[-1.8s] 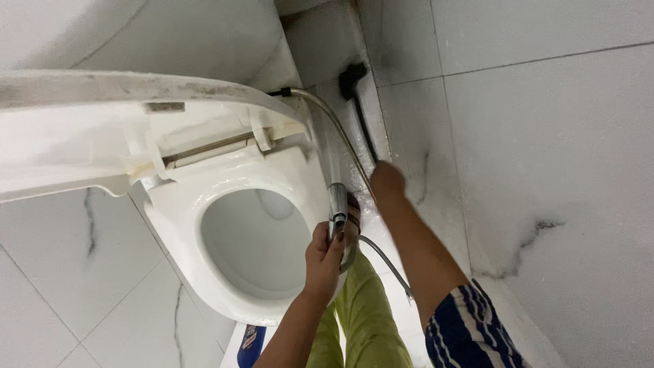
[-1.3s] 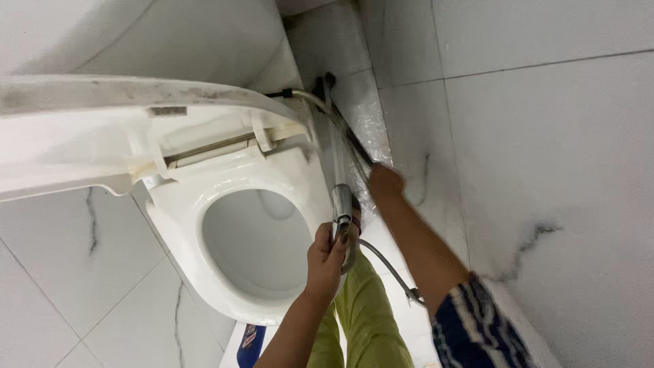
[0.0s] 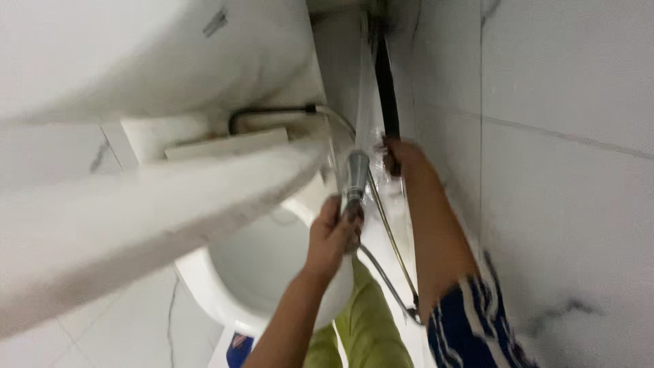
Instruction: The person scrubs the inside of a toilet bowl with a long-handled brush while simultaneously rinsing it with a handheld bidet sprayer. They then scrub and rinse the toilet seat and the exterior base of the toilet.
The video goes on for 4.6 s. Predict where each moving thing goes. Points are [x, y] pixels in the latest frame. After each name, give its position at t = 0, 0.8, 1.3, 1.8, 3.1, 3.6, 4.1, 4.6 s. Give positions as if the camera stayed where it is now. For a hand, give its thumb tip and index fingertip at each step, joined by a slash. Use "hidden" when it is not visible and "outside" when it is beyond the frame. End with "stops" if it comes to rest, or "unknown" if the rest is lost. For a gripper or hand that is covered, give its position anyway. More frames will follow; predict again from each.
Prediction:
black long-handled toilet brush: [386, 87] [392, 163] [390, 209] [376, 204] [413, 275] hidden outside outside
chrome handheld bidet sprayer: [355, 184] [339, 239] [365, 245] [331, 275] [330, 300] [367, 324] [344, 314] outside
white toilet lid with seat: [143, 225] [143, 225] [143, 225] [143, 225] [143, 225] [143, 225] [143, 225] [216, 239]
left hand: [353, 218]/[353, 208] [344, 265]/[342, 257] [366, 264]/[352, 257] [338, 303]/[321, 291] [338, 329]/[328, 311] [359, 346]/[353, 328] [349, 339]/[338, 322] outside
right hand: [385, 132]/[378, 146] [387, 206]/[385, 215] [392, 287]/[387, 294] [416, 302]/[418, 295] outside/[436, 363] outside outside outside

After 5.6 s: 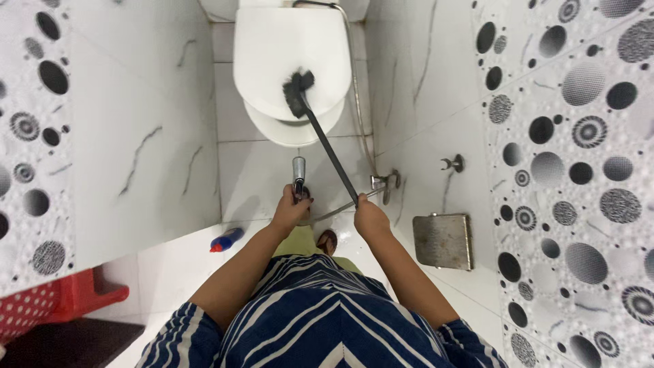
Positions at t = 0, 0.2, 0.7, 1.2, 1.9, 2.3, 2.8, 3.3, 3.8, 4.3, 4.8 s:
black long-handled toilet brush: [326, 143] [323, 156] [327, 165] [330, 72] outside outside outside outside outside outside outside
chrome handheld bidet sprayer: [298, 177] [284, 176] [284, 132] [263, 40] [281, 41] [302, 47] [297, 39] [309, 41] [312, 43] [302, 44] [296, 50]
left hand: [310, 198]/[300, 193] [298, 192]/[292, 190] [290, 148]/[296, 149] [271, 53]/[277, 63] [284, 52]/[289, 56] [305, 61]/[306, 66] [302, 49]/[303, 57] [310, 49]/[310, 61] [310, 51]/[312, 59] [304, 53]/[307, 60] [299, 62]/[302, 67]
right hand: [361, 208]/[362, 199] [359, 209]/[358, 203] [357, 213]/[363, 209] [356, 134]/[372, 140] outside outside outside outside outside outside outside

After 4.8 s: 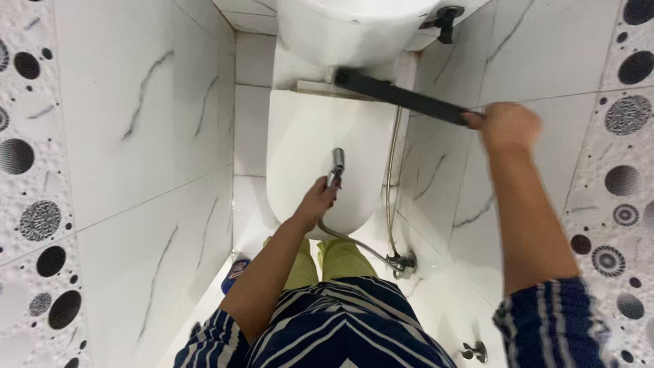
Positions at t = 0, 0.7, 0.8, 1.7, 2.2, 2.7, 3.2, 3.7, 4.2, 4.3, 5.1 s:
black long-handled toilet brush: [411, 100] [351, 90] [379, 84] [399, 92] [428, 97] [432, 92] [427, 93] [446, 96] [404, 105] [432, 110] [436, 152]
chrome handheld bidet sprayer: [336, 168] [322, 175] [311, 167] [331, 157] [333, 153] [351, 153] [360, 159] [314, 149] [326, 150] [328, 157] [358, 175]
left hand: [337, 187]/[340, 189] [321, 189]/[323, 192] [313, 187]/[315, 188] [332, 179]/[334, 180] [338, 172]/[340, 174] [354, 170]/[352, 176] [358, 175]/[356, 177] [321, 165]/[323, 170] [332, 170]/[334, 171] [334, 175]/[333, 178] [357, 190]/[357, 195]
right hand: [481, 122]/[511, 133] [425, 94]/[458, 97] [448, 90]/[485, 89] [476, 104]/[504, 103] [498, 104]/[528, 103] [502, 98]/[535, 91] [494, 101]/[522, 95] [508, 100]/[542, 97] [464, 123]/[491, 132] [495, 134]/[527, 145] [466, 206]/[482, 231]

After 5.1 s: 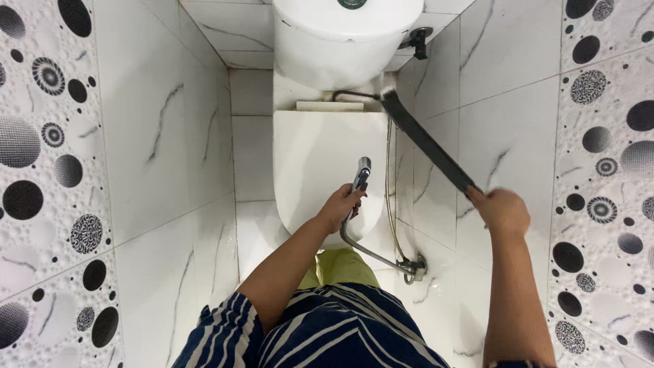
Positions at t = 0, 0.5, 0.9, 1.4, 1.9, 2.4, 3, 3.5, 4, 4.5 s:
black long-handled toilet brush: [429, 145] [394, 122] [389, 124] [379, 121] [403, 130] [420, 136] [384, 139] [396, 128] [331, 105] [333, 96]
chrome handheld bidet sprayer: [362, 176] [343, 167] [340, 166] [328, 161] [347, 157] [350, 140] [328, 143] [333, 151] [298, 158] [308, 160]
left hand: [363, 189]/[363, 195] [348, 179]/[348, 186] [346, 177]/[347, 185] [334, 167]/[335, 176] [354, 165]/[353, 176] [355, 148]/[356, 156] [336, 156]/[338, 157] [336, 164]/[339, 166] [302, 164]/[311, 172] [312, 168]/[320, 178]
right hand: [465, 188]/[482, 210] [451, 157]/[438, 147] [447, 173]/[430, 151] [452, 161]/[424, 145] [465, 179]/[443, 159] [465, 190]/[451, 166] [428, 206]/[418, 182] [440, 180]/[444, 157] [380, 127]/[390, 119] [388, 101]/[398, 90]

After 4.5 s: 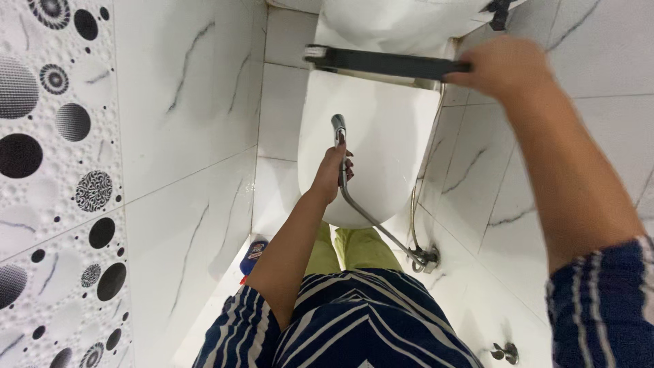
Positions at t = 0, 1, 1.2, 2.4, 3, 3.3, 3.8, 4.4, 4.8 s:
black long-handled toilet brush: [383, 64] [409, 108] [401, 113] [425, 136] [434, 136] [431, 135] [442, 139] [445, 141] [438, 122]
chrome handheld bidet sprayer: [339, 134] [350, 136] [390, 150] [408, 159] [407, 169] [399, 158] [400, 172] [401, 165] [396, 164]
left hand: [343, 144]/[348, 156] [355, 150]/[358, 156] [385, 166]/[386, 169] [408, 177]/[400, 176] [402, 188]/[394, 188] [397, 178]/[391, 181] [395, 188]/[389, 192] [394, 185]/[389, 185] [391, 182]/[386, 185]
right hand: [449, 83]/[463, 71] [452, 159]/[463, 156] [443, 173]/[457, 175] [424, 198]/[437, 204] [426, 197]/[442, 202] [428, 199]/[442, 201] [426, 197]/[439, 200] [422, 192]/[429, 201] [415, 172]/[415, 182]

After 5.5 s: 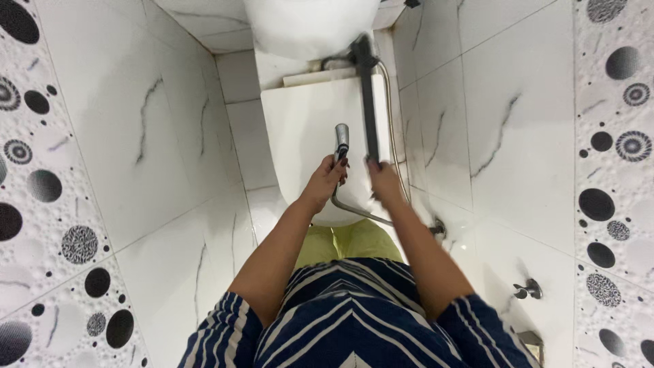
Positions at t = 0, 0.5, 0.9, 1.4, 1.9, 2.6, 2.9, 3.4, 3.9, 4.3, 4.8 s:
black long-handled toilet brush: [368, 104] [365, 108] [427, 108] [418, 74] [423, 119] [401, 99] [395, 119] stops
chrome handheld bidet sprayer: [341, 144] [342, 143] [352, 165] [345, 158] [355, 143] [378, 134] [380, 123] [386, 126] [386, 172] [388, 238] [366, 336]
left hand: [345, 162]/[346, 166] [345, 165]/[346, 167] [356, 183]/[354, 180] [351, 172]/[352, 169] [362, 154]/[365, 156] [387, 143]/[387, 146] [387, 129]/[388, 135] [384, 127]/[396, 141] [379, 179]/[385, 176] [341, 263]/[347, 247] [294, 355]/[304, 326]
right hand: [366, 157]/[374, 166] [371, 154]/[366, 168] [423, 173]/[418, 184] [407, 158]/[417, 161] [427, 160]/[433, 169] [426, 73]/[424, 79] [433, 30]/[432, 31] [395, 143]/[390, 138] [397, 185]/[389, 181] [393, 256]/[384, 253] [376, 358]/[374, 346]

